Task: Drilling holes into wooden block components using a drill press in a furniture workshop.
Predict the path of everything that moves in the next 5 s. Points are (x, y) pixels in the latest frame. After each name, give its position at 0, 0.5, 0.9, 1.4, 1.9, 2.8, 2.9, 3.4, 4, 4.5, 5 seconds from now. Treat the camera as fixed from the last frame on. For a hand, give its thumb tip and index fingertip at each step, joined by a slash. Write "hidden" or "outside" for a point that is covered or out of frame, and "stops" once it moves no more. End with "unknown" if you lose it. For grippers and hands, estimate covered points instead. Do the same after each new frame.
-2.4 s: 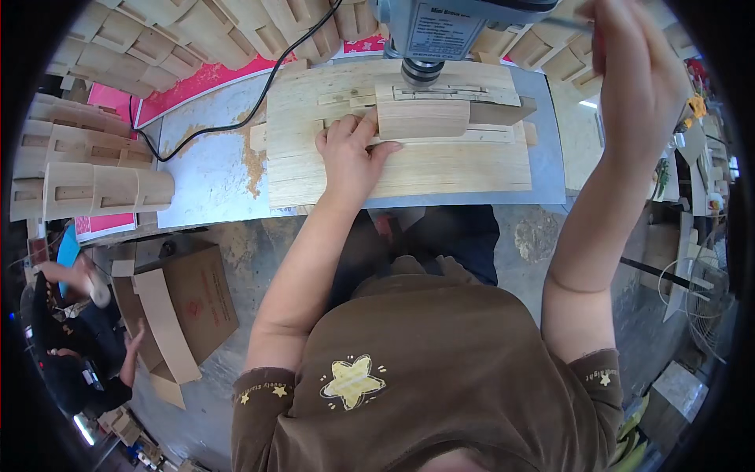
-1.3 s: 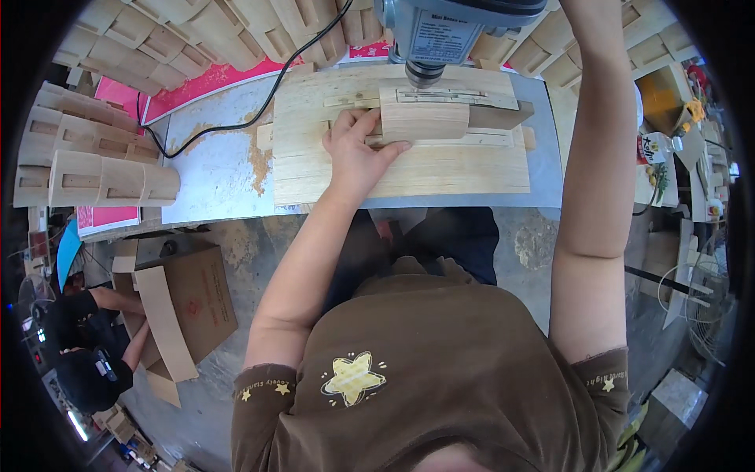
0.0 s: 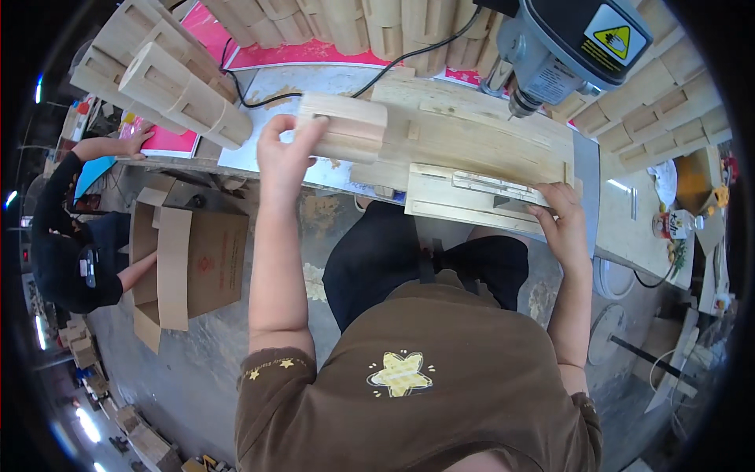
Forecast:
slotted wooden cylinder block: (342, 127) (413, 171) (424, 167) (490, 163) (497, 161) (471, 134) (475, 135) (472, 135) (500, 142) stops
wooden drilling jig with guide strip: (481, 198) (496, 195) (504, 194) (528, 182) (533, 177) (512, 151) (516, 152) (513, 152) (538, 157) stops
drill press feed lever with red knob: hidden hidden hidden hidden hidden (626, 66) (631, 81) (585, 121) (591, 118) (596, 115) (578, 128)
left hand: (324, 123)/(307, 126) (399, 151)/(389, 162) (409, 149)/(391, 162) (417, 157)/(430, 152) (465, 201)/(460, 151) (442, 163)/(436, 130) (446, 164)/(442, 130) (444, 163)/(440, 129) (465, 164)/(462, 140) stops
right hand: (534, 209)/(537, 189) (539, 194)/(541, 176) (544, 197)/(545, 179) (547, 191)/(552, 168) (548, 187)/(554, 163) outside/(608, 7) (647, 45)/(641, 47) (577, 153)/(581, 131) (634, 13)/(625, 15) (617, 132)/(608, 127) (570, 157)/(573, 146)

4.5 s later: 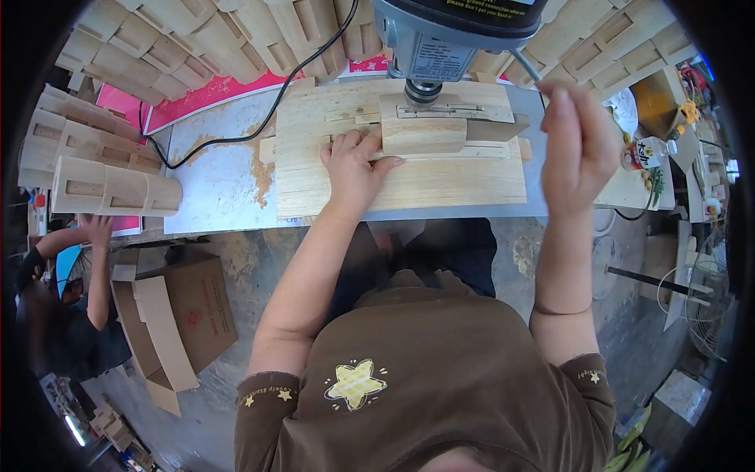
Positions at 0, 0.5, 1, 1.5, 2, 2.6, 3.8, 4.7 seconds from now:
slotted wooden cylinder block: (423, 127) (424, 127) (425, 125) (310, 173) (223, 178) (31, 200) (43, 171) (34, 180)
wooden drilling jig with guide strip: (471, 131) (470, 131) (471, 131) (431, 182) (435, 216) (439, 198) (427, 204) (424, 210)
drill press feed lever with red knob: (527, 67) (514, 85) outside hidden hidden hidden outside outside
left hand: (398, 163)/(383, 134) (397, 162)/(384, 133) (406, 158)/(385, 130) (290, 207)/(272, 175) (236, 196)/(190, 173) (39, 201)/(23, 206) (53, 165)/(42, 183) unknown
right hand: (553, 92)/(540, 86) (502, 130)/(502, 117) outside (490, 188)/(491, 167) (490, 202)/(492, 188) (490, 185)/(490, 175) (480, 192)/(482, 181) (467, 200)/(468, 185)

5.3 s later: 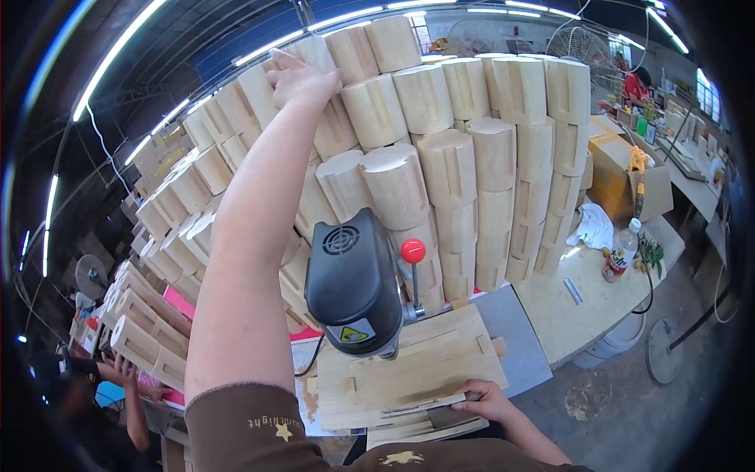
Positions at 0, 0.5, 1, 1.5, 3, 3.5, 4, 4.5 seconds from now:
slotted wooden cylinder block: (310, 57) (308, 57) (312, 66) (303, 57) (348, 412) (396, 394) (412, 357) (400, 361)
wooden drilling jig with guide strip: (427, 421) (425, 420) (424, 417) (423, 418) (430, 394) (440, 384) (443, 353) (432, 355)
left hand: (341, 76)/(271, 58) (339, 74)/(276, 46) (329, 68)/(297, 56) (335, 67)/(279, 54) (341, 432)/(345, 391) (393, 417)/(383, 381) (402, 398)/(380, 376) (388, 391)/(375, 371)
right hand: (454, 408)/(452, 395) (451, 409)/(451, 395) (450, 407)/(449, 393) (450, 408)/(449, 392) (466, 377)/(464, 364) (457, 378)/(455, 363) (465, 348)/(463, 328) (462, 324)/(458, 297)

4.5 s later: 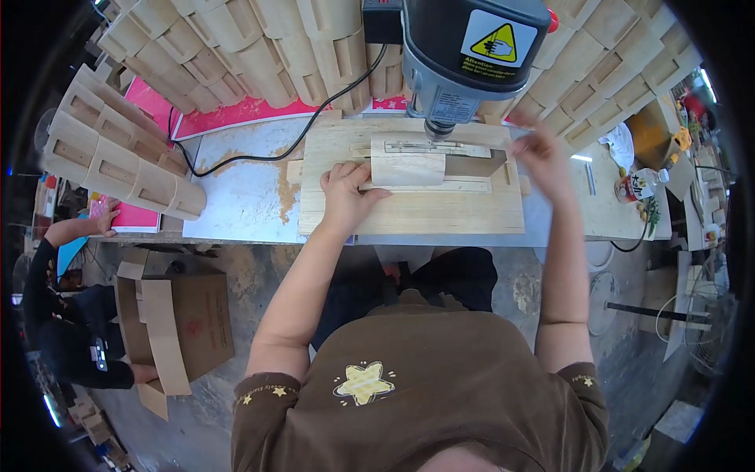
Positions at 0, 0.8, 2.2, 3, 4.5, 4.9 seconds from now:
slotted wooden cylinder block: (408, 162) (403, 163) (432, 165) (436, 160) (364, 217) (397, 197)
wooden drilling jig with guide strip: (451, 166) (446, 164) (473, 168) (478, 166) (442, 217) (450, 204)
drill press feed lever with red knob: (550, 25) (521, 113) (520, 117) hidden hidden hidden
left hand: (386, 196)/(377, 167) (381, 194)/(376, 170) (407, 193)/(400, 167) (411, 193)/(401, 166) (339, 203)/(335, 223) (384, 221)/(364, 196)
right hand: (511, 141)/(517, 110) (529, 140)/(522, 138) (521, 142)/(521, 148) outside/(528, 6) (484, 212)/(485, 192) (485, 205)/(487, 182)

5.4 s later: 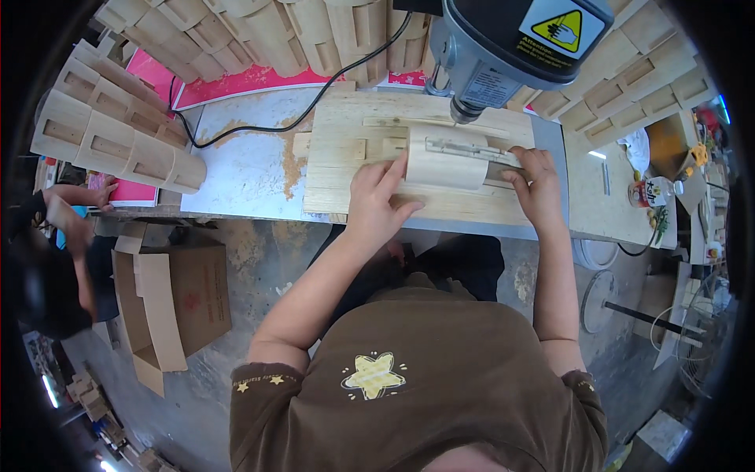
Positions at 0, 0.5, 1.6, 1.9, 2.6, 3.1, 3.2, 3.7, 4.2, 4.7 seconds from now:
slotted wooden cylinder block: (447, 157) (426, 142) (421, 141) (419, 141) (446, 142) (452, 143) (450, 143) (452, 141) (403, 156) (357, 191)
wooden drilling jig with guide strip: (488, 171) (470, 153) (467, 151) (465, 150) (489, 151) (494, 154) (492, 154) (494, 152) (474, 165) (447, 194)
drill press feed lever with red knob: hidden hidden (534, 117) (536, 114) (561, 82) (530, 115) (530, 116) (581, 21) hidden hidden
left hand: (417, 203)/(406, 154) (400, 177)/(388, 140) (396, 174)/(387, 141) (395, 174)/(387, 141) (423, 175)/(412, 139) (425, 174)/(415, 141) (424, 174)/(414, 140) (428, 170)/(417, 139) (380, 178)/(373, 157) (332, 179)/(332, 194)
right hand: (506, 173)/(512, 150) (517, 135)/(525, 107) (520, 150)/(519, 146) (533, 149)/(534, 146) (589, 75)/(587, 86) (513, 149)/(514, 147) (521, 151)/(520, 148) (584, 0)/(575, 10) (505, 167)/(509, 148) (482, 190)/(487, 168)

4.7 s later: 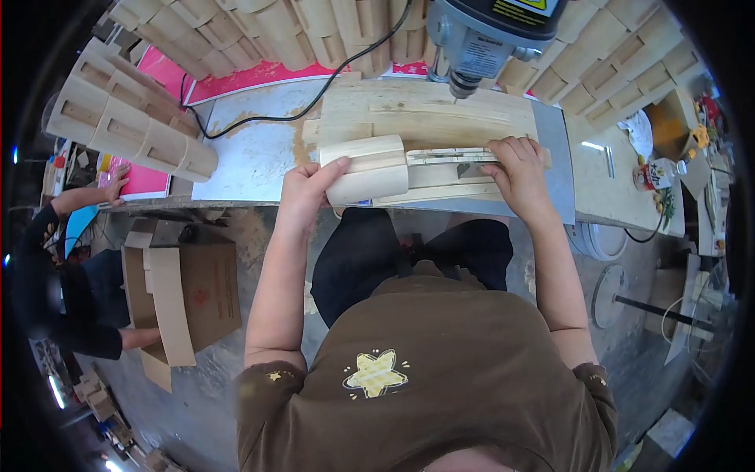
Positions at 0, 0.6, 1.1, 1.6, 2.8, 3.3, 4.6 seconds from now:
slotted wooden cylinder block: (365, 170) (404, 160) (447, 151) (428, 124) (426, 127) (427, 126) (455, 127)
wooden drilling jig with guide strip: (452, 173) (466, 172) (488, 163) (471, 133) (470, 133) (471, 133) (495, 134)
drill press feed lever with red knob: hidden hidden (578, 3) (578, 3) (543, 81) (529, 94) (526, 93)
left hand: (340, 158)/(340, 174) (378, 140)/(379, 165) (409, 154)/(403, 159) (405, 158)/(387, 122) (402, 157)/(394, 131) (402, 157)/(395, 127) (427, 155)/(420, 129)
right hand: (486, 168)/(489, 147) (496, 169)/(500, 150) (497, 160)/(503, 140) (479, 130)/(483, 110) (555, 100)/(551, 99) (518, 123)/(515, 118) (511, 125)/(512, 116)

